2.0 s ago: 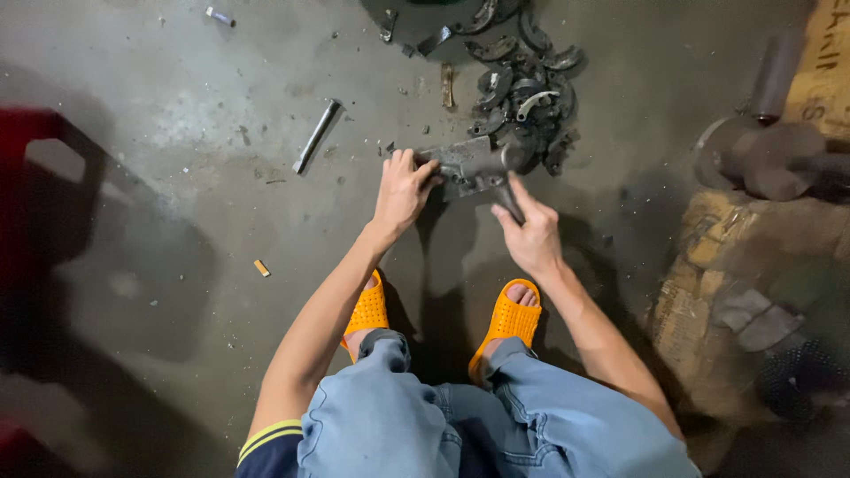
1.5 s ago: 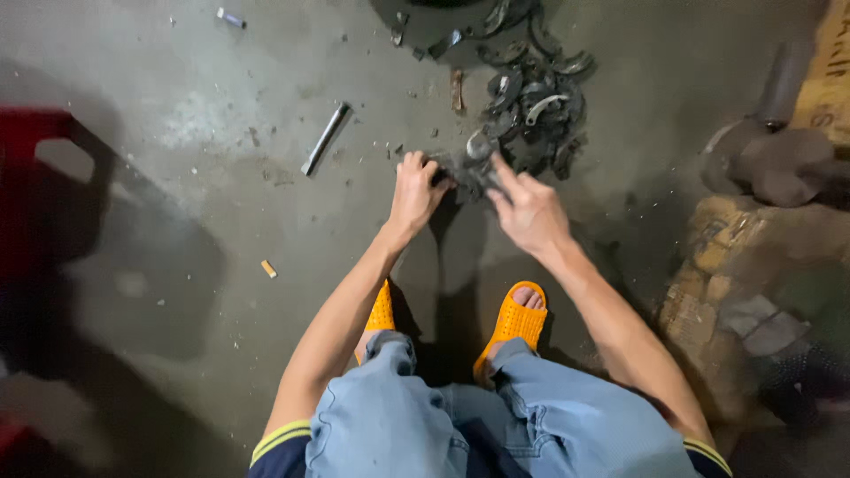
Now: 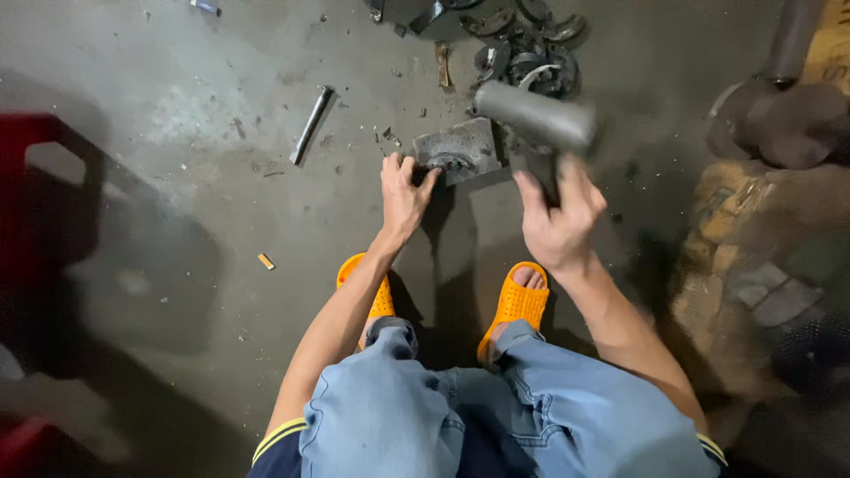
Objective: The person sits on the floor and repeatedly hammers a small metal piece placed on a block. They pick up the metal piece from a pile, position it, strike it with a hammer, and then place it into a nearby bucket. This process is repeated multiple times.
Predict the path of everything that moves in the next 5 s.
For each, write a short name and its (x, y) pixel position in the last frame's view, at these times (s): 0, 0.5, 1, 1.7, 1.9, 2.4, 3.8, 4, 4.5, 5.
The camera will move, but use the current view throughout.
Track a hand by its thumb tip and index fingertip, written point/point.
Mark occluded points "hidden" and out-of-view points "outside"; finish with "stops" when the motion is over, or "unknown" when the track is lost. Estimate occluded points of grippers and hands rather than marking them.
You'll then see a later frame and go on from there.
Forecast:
metal hammer: (537, 130) (516, 148) (516, 172) (518, 168) (534, 181) (602, 240) (619, 191) (622, 188) (603, 176) (535, 106)
steel chisel: (312, 125) (312, 125) (312, 125) (312, 125) (312, 125) (312, 125) (309, 99) (345, 93) (431, 134) (435, 135)
curved brake shoe: (449, 163) (448, 159) (444, 151) (445, 158) (452, 164) (461, 160) (450, 145) stops
left hand: (436, 173)/(413, 178) (435, 173)/(413, 178) (447, 173)/(446, 168) (452, 196)/(441, 172) (431, 167)/(452, 138) (433, 173)/(423, 139) (312, 105)/(305, 103) (363, 101)/(351, 85) (437, 139)/(438, 125) (437, 143)/(441, 133)
right hand: (519, 168)/(535, 178) (507, 180)/(514, 165) (515, 206)/(531, 173) (514, 200)/(529, 188) (527, 213)/(548, 189) (595, 265)/(613, 246) (607, 217)/(627, 207) (610, 214)/(636, 203) (596, 192)/(613, 174) (534, 133)/(542, 126)

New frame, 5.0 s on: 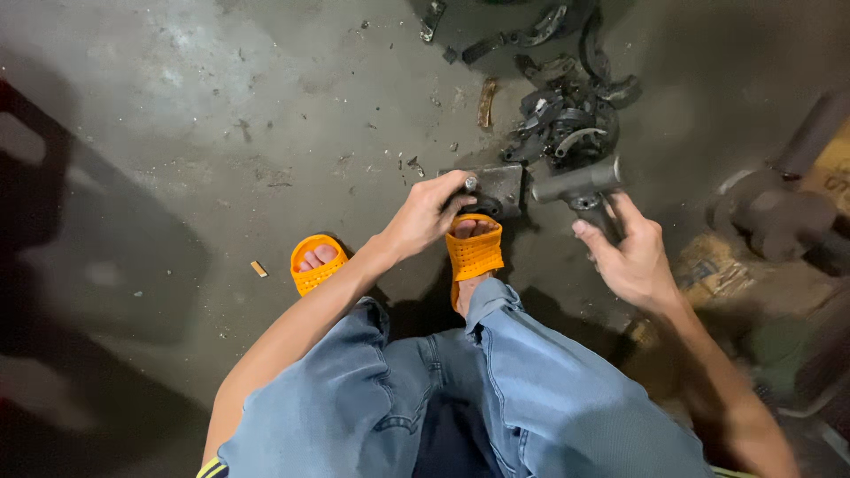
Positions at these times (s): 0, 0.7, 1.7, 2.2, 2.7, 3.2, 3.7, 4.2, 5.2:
metal hammer: (583, 194) (569, 181) (550, 217) (578, 204) (571, 207) (564, 207) (553, 189) (546, 203) (543, 220)
steel chisel: (469, 187) (478, 193) (494, 203) (476, 186) (480, 191) (484, 198) (488, 201) hidden hidden
left hand: (470, 198)/(477, 188) (477, 200)/(478, 195) (475, 210)/(487, 210) (476, 196)/(479, 192) (475, 195)/(481, 191) (477, 200)/(484, 197) (473, 207)/(482, 205) (480, 201)/(484, 205) (473, 216)/(487, 212)
right hand: (576, 222)/(585, 216) (566, 206)/(572, 203) (551, 234)/(556, 219) (567, 232)/(588, 258) (569, 234)/(581, 256) (566, 236)/(581, 257) (552, 216)/(580, 233) (539, 226)/(543, 224) (545, 240)/(551, 222)

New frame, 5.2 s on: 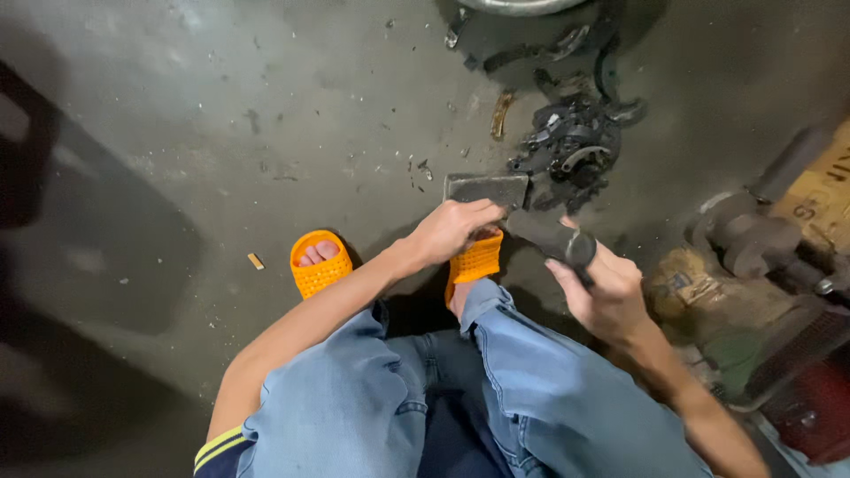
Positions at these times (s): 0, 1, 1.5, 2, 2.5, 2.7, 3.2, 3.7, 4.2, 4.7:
metal hammer: (552, 242) (626, 161) (585, 191) (561, 185) (541, 194) (668, 158) (678, 163) (622, 177) (702, 123) (566, 182)
steel chisel: hidden (466, 186) (487, 196) (484, 195) (498, 198) (503, 200) (487, 175) (503, 187) (515, 193) (507, 191)
left hand: (478, 227)/(495, 226) (478, 202)/(477, 192) (483, 205)/(484, 207) (487, 204)/(484, 208) (491, 209)/(489, 215) (468, 213)/(495, 205) (489, 195)/(482, 188) (493, 198)/(497, 197) (476, 204)/(502, 202) (501, 206)/(495, 208)
right hand: (553, 260)/(561, 244) (612, 198)/(615, 186) (581, 225)/(603, 221) (565, 217)/(578, 216) (550, 220)/(551, 219) (653, 189)/(688, 235) (657, 195)/(650, 198) (616, 207)/(621, 209) (675, 159)/(711, 191) (573, 213)/(579, 191)

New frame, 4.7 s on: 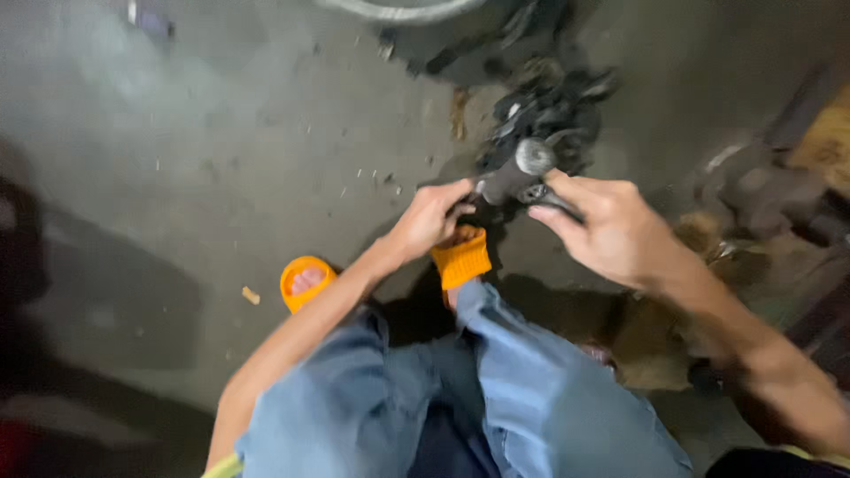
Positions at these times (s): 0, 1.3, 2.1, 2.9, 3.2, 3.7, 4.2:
metal hammer: (525, 182) (586, 189) (637, 175) (659, 171) (606, 230) (576, 236) (580, 222)
steel chisel: (475, 190) (473, 201) (492, 198) (463, 187) (444, 188) (463, 200) (475, 202)
left hand: (472, 206)/(466, 210) (478, 211)/(476, 209) (456, 215)/(472, 211) (463, 199)/(478, 184) (451, 204)/(441, 208) (476, 213)/(468, 213) (479, 212)/(473, 214)
right hand: (535, 214)/(540, 189) (586, 216)/(586, 231) (607, 208)/(610, 233) (637, 204)/(636, 197) (600, 249)/(593, 253) (569, 257)/(565, 255) (576, 247)/(572, 241)

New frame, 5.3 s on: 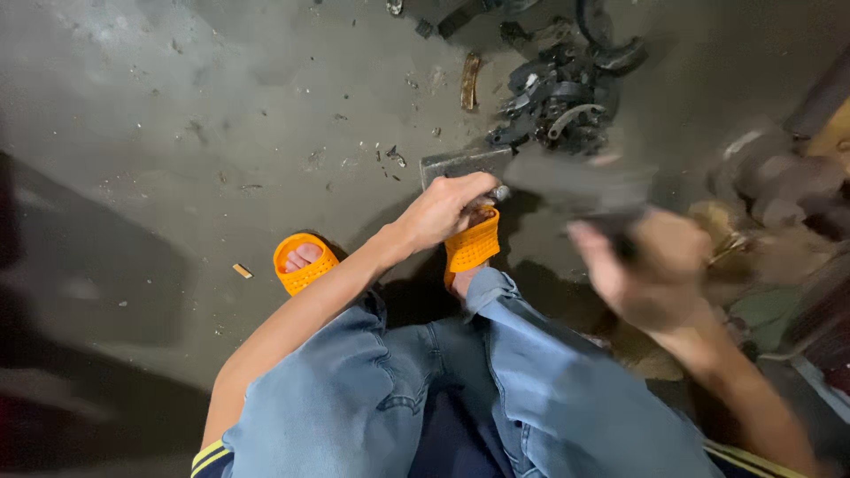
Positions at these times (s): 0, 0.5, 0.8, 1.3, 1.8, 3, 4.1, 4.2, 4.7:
metal hammer: (584, 197) (575, 159) (563, 153) (723, 89) (669, 131) (567, 268) (572, 265) (571, 265) (572, 255)
steel chisel: (495, 194) (499, 171) (498, 170) (498, 173) (465, 158) (337, 167) (371, 158) (371, 158) (380, 146)
left hand: (469, 206)/(485, 198) (471, 186)/(482, 186) (479, 182)/(481, 188) (465, 191)/(481, 188) (473, 182)/(477, 159) (400, 168)/(404, 161) (456, 210)/(440, 204) (464, 218)/(436, 207) (359, 138)/(352, 130)
right hand: (582, 226)/(585, 218) (579, 206)/(589, 191) (572, 197)/(573, 162) (702, 135)/(682, 161) (646, 168)/(647, 168) (557, 280)/(570, 274) (562, 278)/(580, 272) (562, 277)/(580, 270) (568, 271)/(584, 256)

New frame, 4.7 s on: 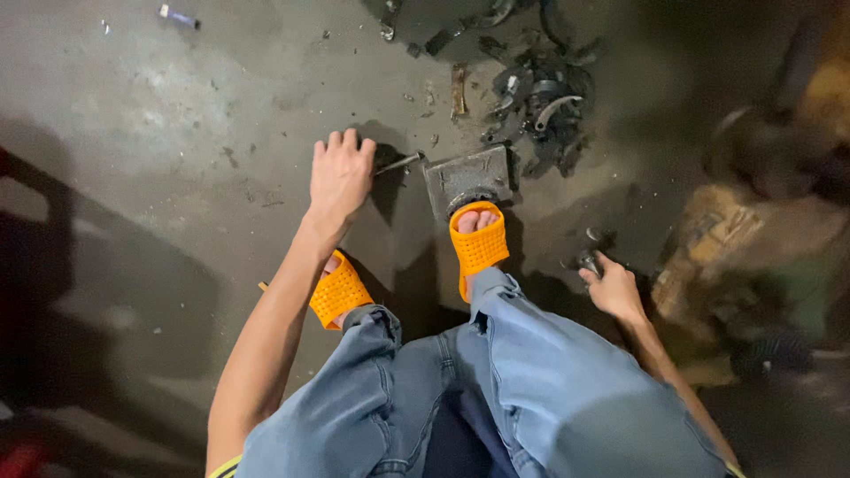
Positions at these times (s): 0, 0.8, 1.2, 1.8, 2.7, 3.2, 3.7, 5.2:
metal hammer: (586, 255) (609, 171) (596, 183) (578, 179) (588, 150) (568, 168) (554, 152) (605, 154)
steel chisel: (389, 166) (460, 173) (475, 184) (477, 185) (455, 173) (478, 184) (486, 191) (497, 195)
left hand: (369, 157)/(363, 151) (475, 192)/(474, 185) (477, 195)/(474, 195) (481, 200)/(478, 193) (457, 180)/(462, 172) (479, 193)/(482, 190) (476, 200)/(474, 200) (485, 206)/(495, 195)
right hand: (584, 271)/(598, 256) (607, 202)/(605, 186) (597, 212)/(592, 208) (580, 207)/(577, 203) (588, 190)/(589, 176) (576, 197)/(575, 201) (566, 185)/(568, 183) (608, 190)/(619, 183)

